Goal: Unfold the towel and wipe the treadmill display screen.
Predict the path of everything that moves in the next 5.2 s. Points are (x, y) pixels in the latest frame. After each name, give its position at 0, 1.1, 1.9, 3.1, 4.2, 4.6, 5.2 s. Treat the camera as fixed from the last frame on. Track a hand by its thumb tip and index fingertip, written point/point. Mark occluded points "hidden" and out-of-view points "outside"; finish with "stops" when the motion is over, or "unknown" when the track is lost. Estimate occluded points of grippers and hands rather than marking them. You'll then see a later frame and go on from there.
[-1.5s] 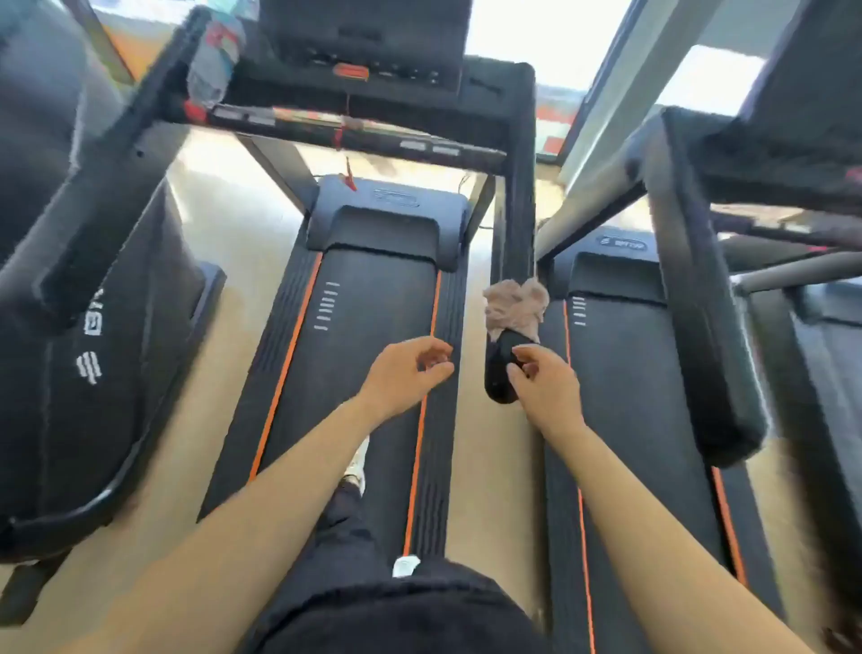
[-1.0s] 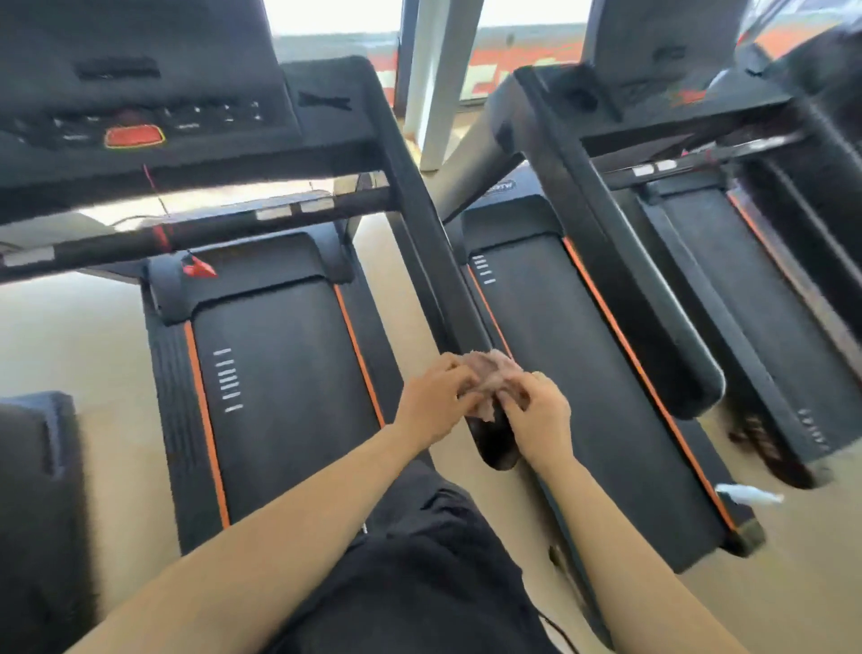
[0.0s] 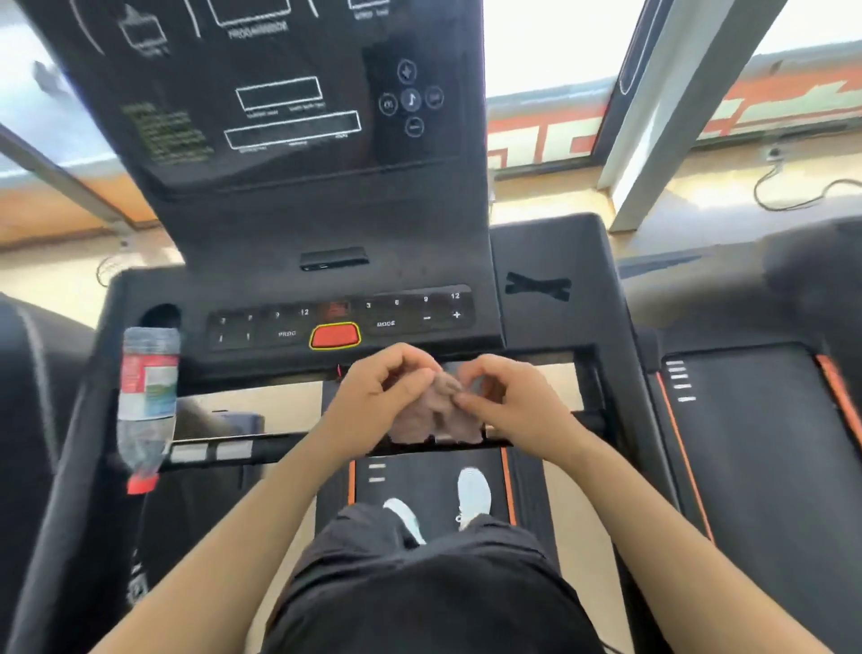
small pink towel: (438, 411) (459, 291) (445, 141) outside (385, 135) (320, 10) outside
left hand: (426, 373)/(438, 374) (423, 293)/(437, 270) (384, 101)/(388, 96) outside (418, 171)/(387, 87) (390, 50)/outside outside
right hand: (459, 399)/(463, 394) (517, 257)/(511, 257) (491, 93)/(499, 98) (457, 14)/outside (458, 0)/outside outside outside

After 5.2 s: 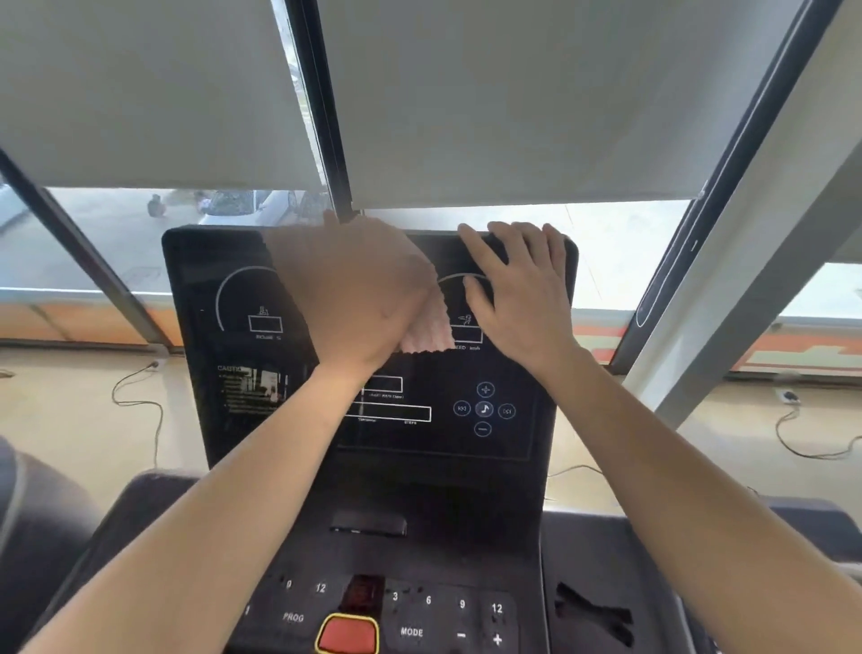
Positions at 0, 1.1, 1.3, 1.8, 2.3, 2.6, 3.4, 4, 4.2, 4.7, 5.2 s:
small pink towel: (366, 283) (307, 270) (299, 268) (293, 421) (230, 262) (236, 356) (314, 478) (412, 489) (458, 494) (513, 546) (486, 543)
left hand: (423, 287)/(372, 224) (357, 271)/(305, 213) (347, 262)/(296, 208) (333, 409)/(274, 377) (238, 241)/(174, 213) (231, 335)/(179, 307) (334, 461)/(283, 457) (447, 487)/(408, 450) (502, 507)/(470, 459) (531, 602)/(550, 555) (252, 576)/(251, 549)
right hand: (476, 271)/(475, 224) (474, 264)/(475, 223) (404, 263)/(403, 223) (352, 280)/(340, 223) (349, 278)/(340, 220) (351, 277)/(341, 220) (425, 416)/(411, 367) (537, 559)/(542, 496) (553, 579)/(555, 529) (579, 630)/(578, 576) (476, 573)/(482, 520)

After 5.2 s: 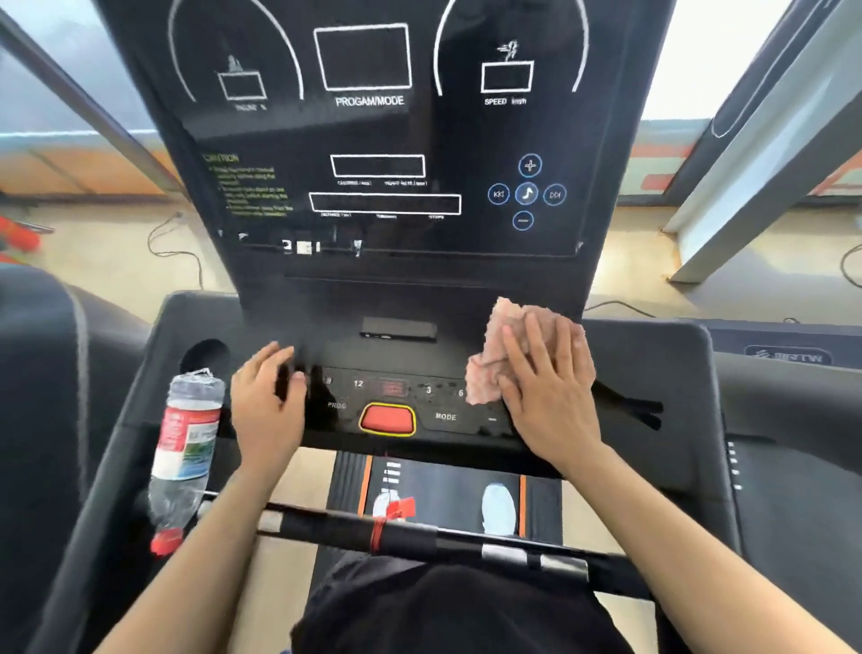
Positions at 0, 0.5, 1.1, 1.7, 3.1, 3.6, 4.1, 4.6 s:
small pink towel: (519, 348) (403, 337) (271, 340) (254, 376) (516, 408) (553, 425) (391, 409) (314, 507)
left hand: (293, 376)/(288, 355) (276, 395)/(256, 363) (248, 428)/(243, 398) (247, 421)/(252, 387) (531, 432)/(530, 386) (479, 458)/(487, 425) (288, 532)/(296, 509) (276, 553)/(294, 515)
right hand: (508, 374)/(515, 328) (389, 362)/(374, 320) (256, 364)/(236, 332) (313, 407)/(309, 370) (570, 483)/(597, 435) (518, 470)/(545, 414) (366, 436)/(363, 395) (314, 503)/(317, 513)

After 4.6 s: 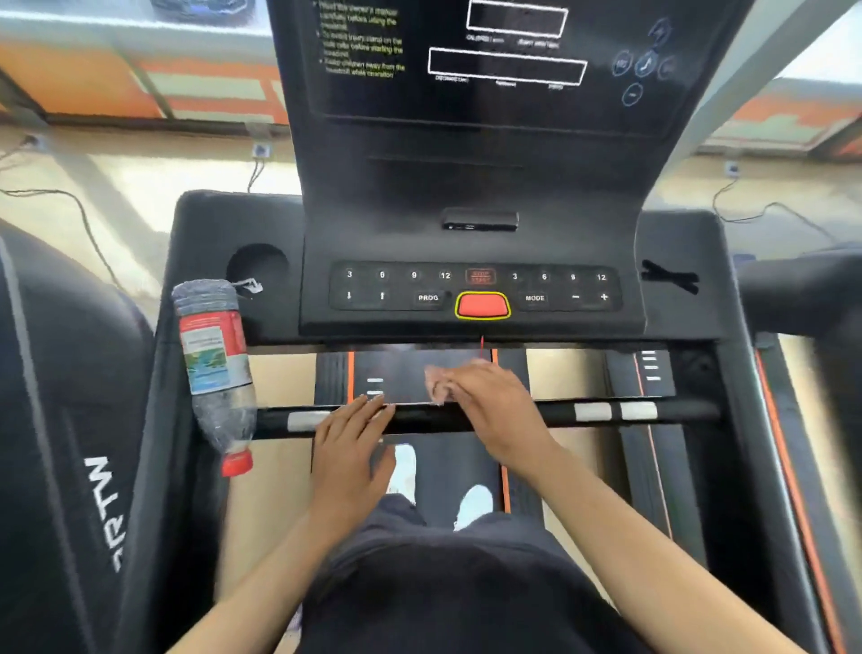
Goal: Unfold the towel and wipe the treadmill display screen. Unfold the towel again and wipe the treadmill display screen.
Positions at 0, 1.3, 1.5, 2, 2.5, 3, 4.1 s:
small pink towel: (444, 384) outside outside outside outside outside outside
left hand: (387, 445)/(390, 412) outside outside outside outside outside outside
right hand: (451, 377)/(441, 393) outside outside outside outside outside outside

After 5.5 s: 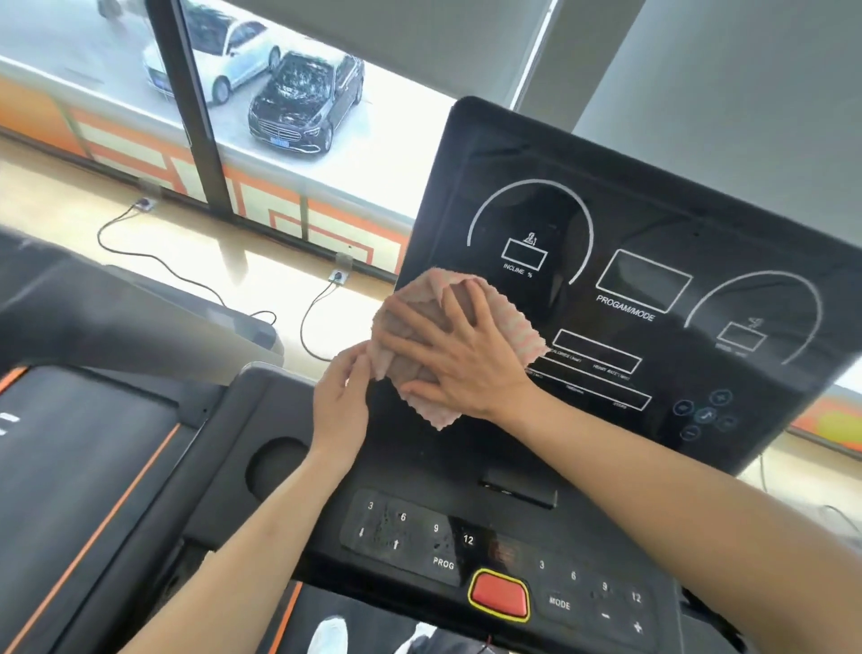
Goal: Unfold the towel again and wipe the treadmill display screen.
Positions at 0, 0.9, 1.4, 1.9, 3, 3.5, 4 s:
small pink towel: (451, 341) (526, 322) (538, 347) (678, 256) (747, 299) (647, 424) (820, 298)
left hand: (364, 358)/(379, 346) (402, 394)/(372, 351) (418, 397)/(375, 348) (453, 410)/(372, 348) (449, 414)/(369, 352) (482, 453)/(487, 419) (487, 458)/(485, 421)
right hand: (399, 380)/(382, 318) (468, 338)/(498, 272) (482, 363)/(501, 298) (611, 253)/(678, 192) (703, 263)/(788, 243) (605, 404)/(661, 383) (775, 264)/(852, 234)

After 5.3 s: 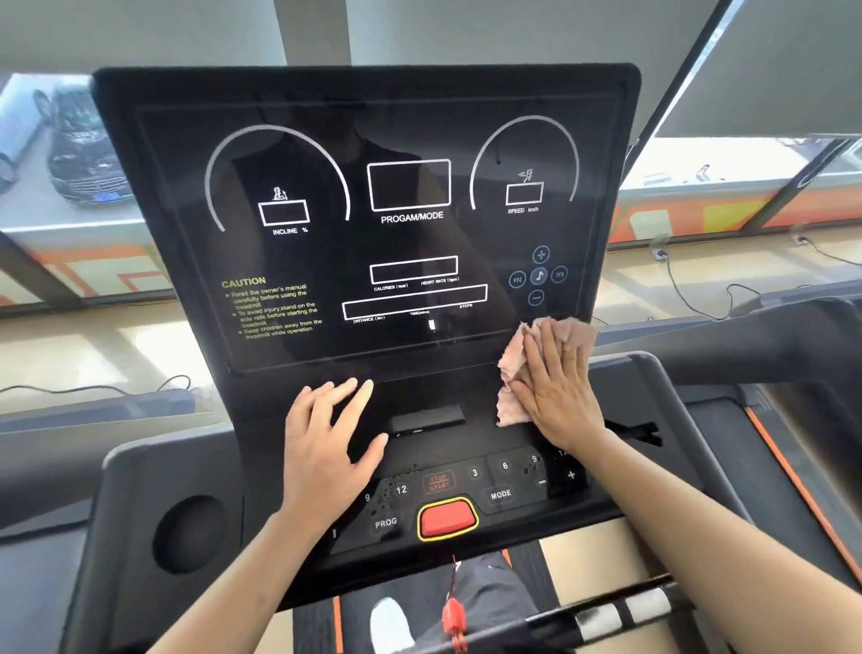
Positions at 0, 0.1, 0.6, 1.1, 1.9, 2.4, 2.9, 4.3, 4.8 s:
small pink towel: (543, 364) (533, 365) (471, 370) (371, 386) (366, 431) (478, 419) (568, 429) (332, 517) (314, 541)
left hand: (376, 431)/(361, 385) (371, 436)/(361, 389) (284, 501)/(240, 458) (297, 545)/(246, 495) (280, 555)/(245, 506) (280, 552)/(247, 506) (282, 554)/(247, 506) (254, 653)/(213, 571) (294, 595)/(281, 542)
right hand: (518, 375)/(530, 328) (506, 380)/(503, 335) (436, 399)/(412, 363) (330, 427)/(298, 380) (358, 480)/(318, 457) (460, 453)/(433, 425) (545, 441)/(528, 407) (279, 580)/(265, 523) (359, 576)/(344, 562)

